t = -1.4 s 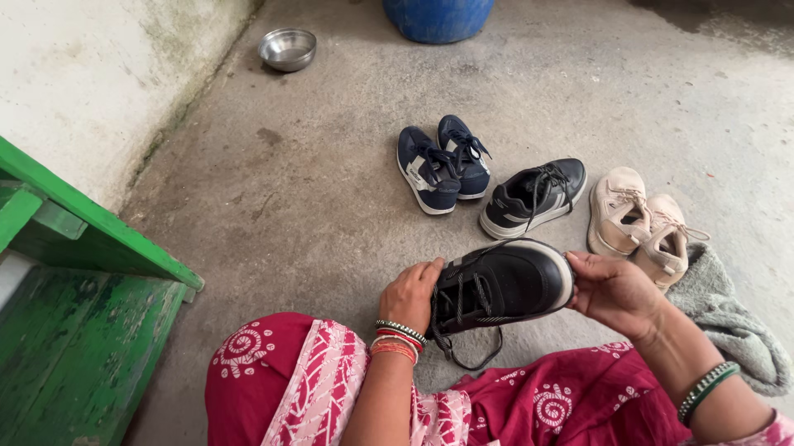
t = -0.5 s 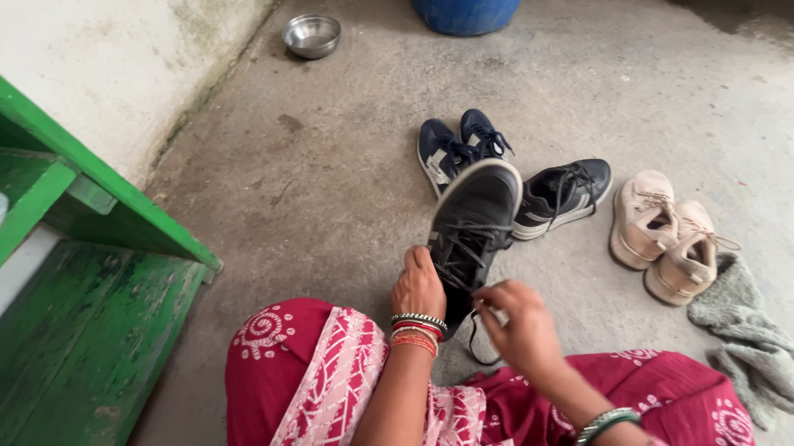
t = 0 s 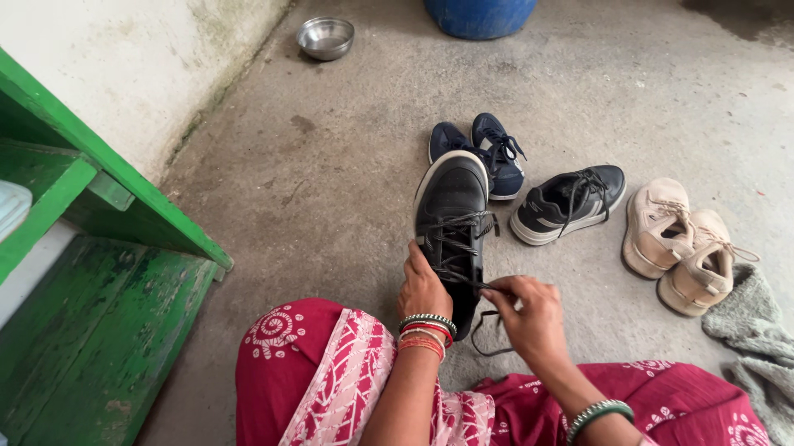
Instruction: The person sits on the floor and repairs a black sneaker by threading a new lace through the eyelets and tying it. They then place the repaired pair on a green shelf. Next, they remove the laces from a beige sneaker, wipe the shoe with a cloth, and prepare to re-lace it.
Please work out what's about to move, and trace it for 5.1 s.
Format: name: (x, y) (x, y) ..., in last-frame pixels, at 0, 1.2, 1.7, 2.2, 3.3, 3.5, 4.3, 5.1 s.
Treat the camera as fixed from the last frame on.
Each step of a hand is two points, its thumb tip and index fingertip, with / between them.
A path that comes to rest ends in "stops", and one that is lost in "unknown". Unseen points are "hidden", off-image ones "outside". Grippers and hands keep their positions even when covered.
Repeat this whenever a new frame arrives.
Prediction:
black sneaker with white sole: (452, 242) (429, 240) (444, 232) (439, 234) (443, 275) stops
black shoelace: (462, 258) hidden (460, 247) (456, 249) (458, 264) (498, 280) (445, 258) (444, 254)
left hand: (431, 277)/(408, 239) (420, 277)/(390, 246) (444, 282)/(403, 245) (443, 284)/(400, 245) (512, 293)/(507, 280) (477, 266)/(478, 273) (505, 284)/(508, 257) (457, 275)/(457, 278)

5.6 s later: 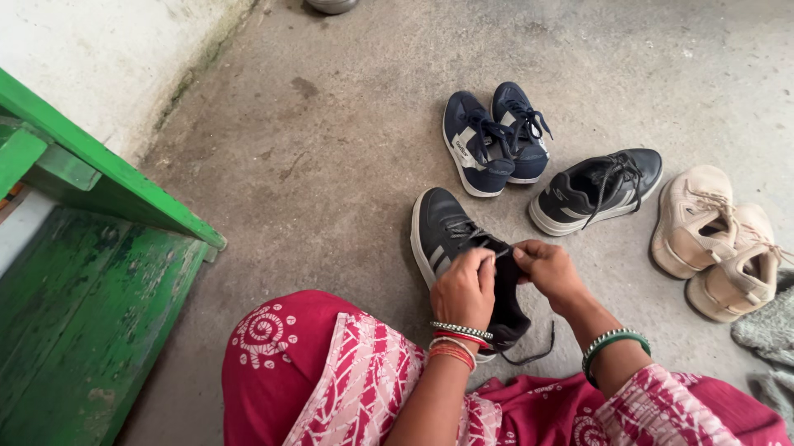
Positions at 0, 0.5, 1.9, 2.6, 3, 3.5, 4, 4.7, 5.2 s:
left hand: (489, 256)/(486, 256) (496, 268)/(490, 270) (475, 256)/(474, 260) (473, 249)/(466, 243) (469, 249)/(468, 249) (477, 261)/(471, 263) (485, 258)/(482, 263) (485, 253)/(483, 258) (477, 252)/(477, 255)
right hand: (513, 249)/(505, 251) (513, 256)/(510, 244) (489, 254)/(474, 247) (483, 254)/(481, 247) (487, 253)/(490, 242) (503, 247)/(507, 244) (512, 243)/(515, 240) (511, 244)/(515, 243) (498, 251)/(492, 247)

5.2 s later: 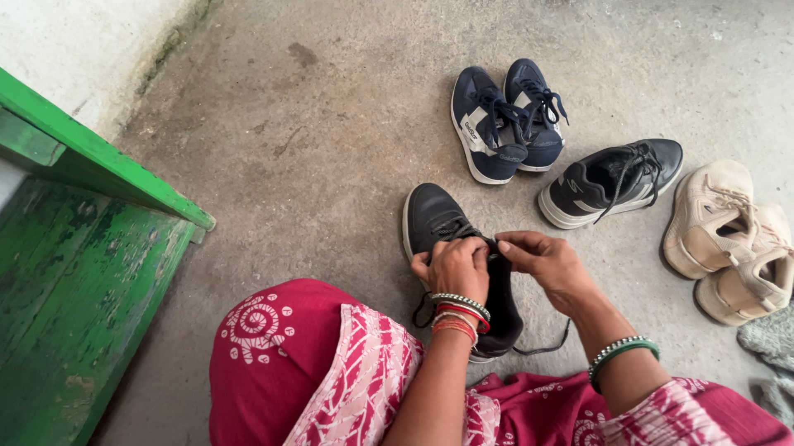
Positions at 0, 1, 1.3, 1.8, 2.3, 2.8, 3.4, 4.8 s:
black sneaker with white sole: (463, 265) (462, 270) (466, 273) (468, 277) (475, 272) (491, 268) (489, 261) (504, 265)
black shoelace: (464, 232) (472, 237) (480, 244) (486, 248) (485, 259) (504, 255) (509, 257) (546, 276)
left hand: (484, 246)/(484, 249) (478, 258)/(483, 255) (478, 264)/(484, 261) (482, 267)/(484, 264) (488, 287)/(461, 229) (454, 283)/(436, 244) (466, 278)/(450, 241) (507, 300)/(490, 293)
right hand: (506, 245)/(499, 240) (503, 260)/(495, 253) (501, 267)/(496, 266) (501, 267)/(498, 265) (526, 269)/(523, 270) (544, 276)/(540, 279) (695, 281)/(688, 273) (691, 225)/(685, 236)

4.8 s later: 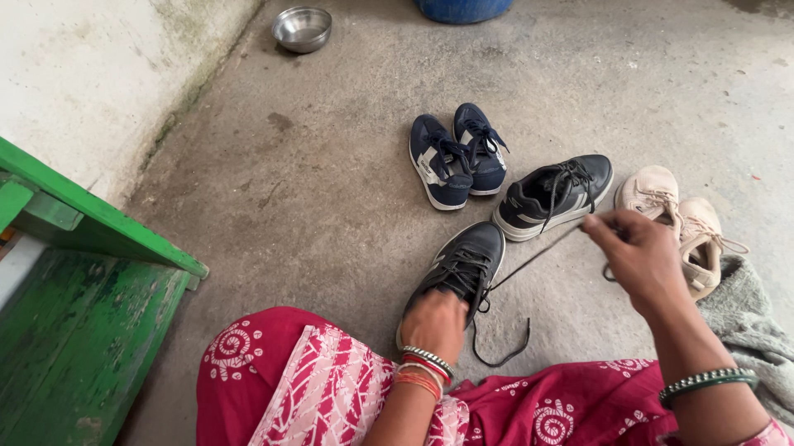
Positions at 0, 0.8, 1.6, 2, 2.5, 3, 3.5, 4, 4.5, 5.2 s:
black sneaker with white sole: (457, 280) (458, 272) (473, 256) (496, 264) (472, 300) (473, 300) (469, 301) (475, 303) stops
black shoelace: (484, 282) (461, 259) (476, 259) (498, 280) (492, 302) (498, 311) (488, 310) (490, 319) (509, 319) (509, 322)
left hand: (462, 310)/(448, 307) (451, 297)/(436, 286) (435, 281)/(429, 247) (439, 292)/(447, 253) (465, 309)/(459, 308) (473, 326)/(474, 322) (472, 323)/(473, 318) (473, 325)/(479, 317) (484, 352)/(482, 327) (476, 325)/(486, 325)
right hand: (585, 224)/(587, 234) (419, 295)/(419, 284) (547, 281)/(540, 286) (498, 306)/(501, 314) (493, 321)/(488, 331) (540, 317)/(542, 304) (494, 352)/(492, 333) (504, 332)/(505, 316) (536, 266)/(524, 264) (569, 243)/(545, 264)

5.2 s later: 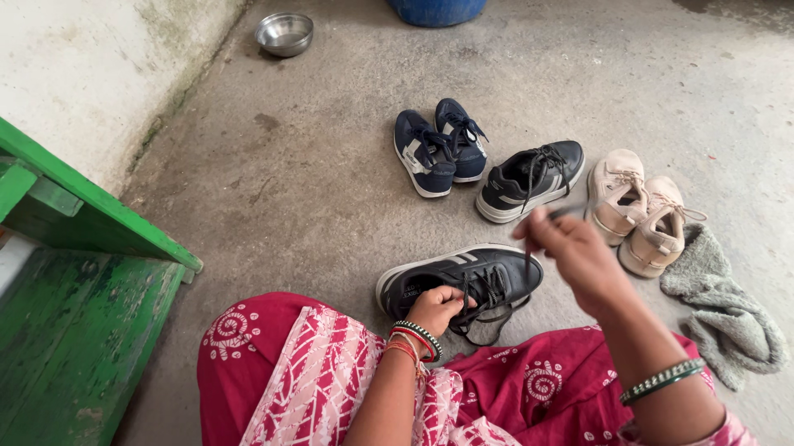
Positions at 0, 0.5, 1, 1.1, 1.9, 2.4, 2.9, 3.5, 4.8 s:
black sneaker with white sole: (462, 282) (462, 283) (463, 285) (462, 284) (460, 279) (475, 272) (457, 276) (457, 261) (464, 272)
black shoelace: (491, 292) (479, 295) (481, 295) (481, 294) (460, 276) (480, 255) (508, 259) (470, 254) (467, 255)
left hand: (462, 301)/(470, 302) (464, 303)/(467, 296) (463, 299)/(471, 296) (461, 299)/(471, 293) (400, 244)/(402, 244) (508, 172)/(510, 158) (443, 255)/(446, 255) (443, 276)/(434, 272) (437, 275)/(433, 275)
right hand: (540, 211)/(520, 233) (487, 294)/(490, 299) (498, 286)/(505, 288) (496, 288)/(502, 289) (503, 286)/(509, 272) (542, 189)/(512, 192) (706, 142)/(683, 146) (477, 322)/(465, 328) (455, 269)/(457, 274)

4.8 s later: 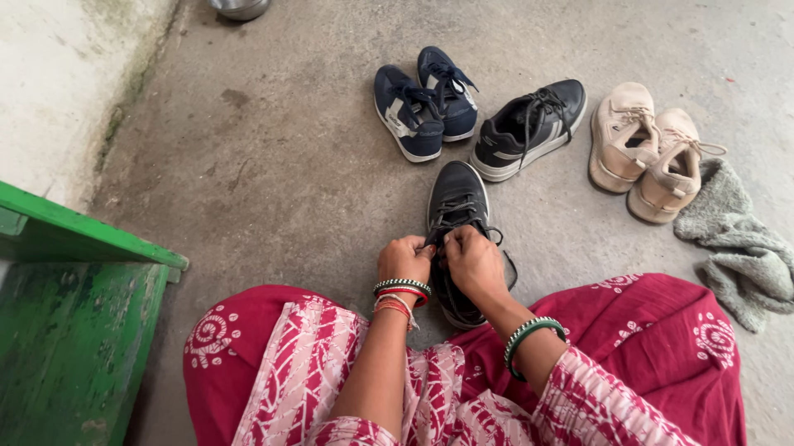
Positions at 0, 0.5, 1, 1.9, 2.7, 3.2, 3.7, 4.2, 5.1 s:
black sneaker with white sole: (460, 238) (461, 239) (462, 242) (462, 242) (460, 241) (460, 244) (461, 246) (456, 255) (440, 199)
black shoelace: (462, 221) (459, 223) (465, 220) (466, 225) (460, 229) (432, 223) (461, 223) (457, 232) (445, 206)
left hand: (431, 246)/(428, 246) (435, 245)/(432, 238) (445, 247)/(440, 236) (443, 238)/(440, 238) (411, 225)/(414, 228) (287, 101)/(293, 111) (463, 244)/(435, 226) (417, 240)/(411, 254) (412, 236)/(447, 217)
right hand: (449, 237)/(453, 242) (450, 241)/(449, 245) (458, 236)/(461, 236) (458, 245)/(458, 238) (444, 313)/(461, 299) (445, 309)/(461, 301) (473, 265)/(486, 239) (489, 256)/(496, 243) (448, 263)/(445, 242)

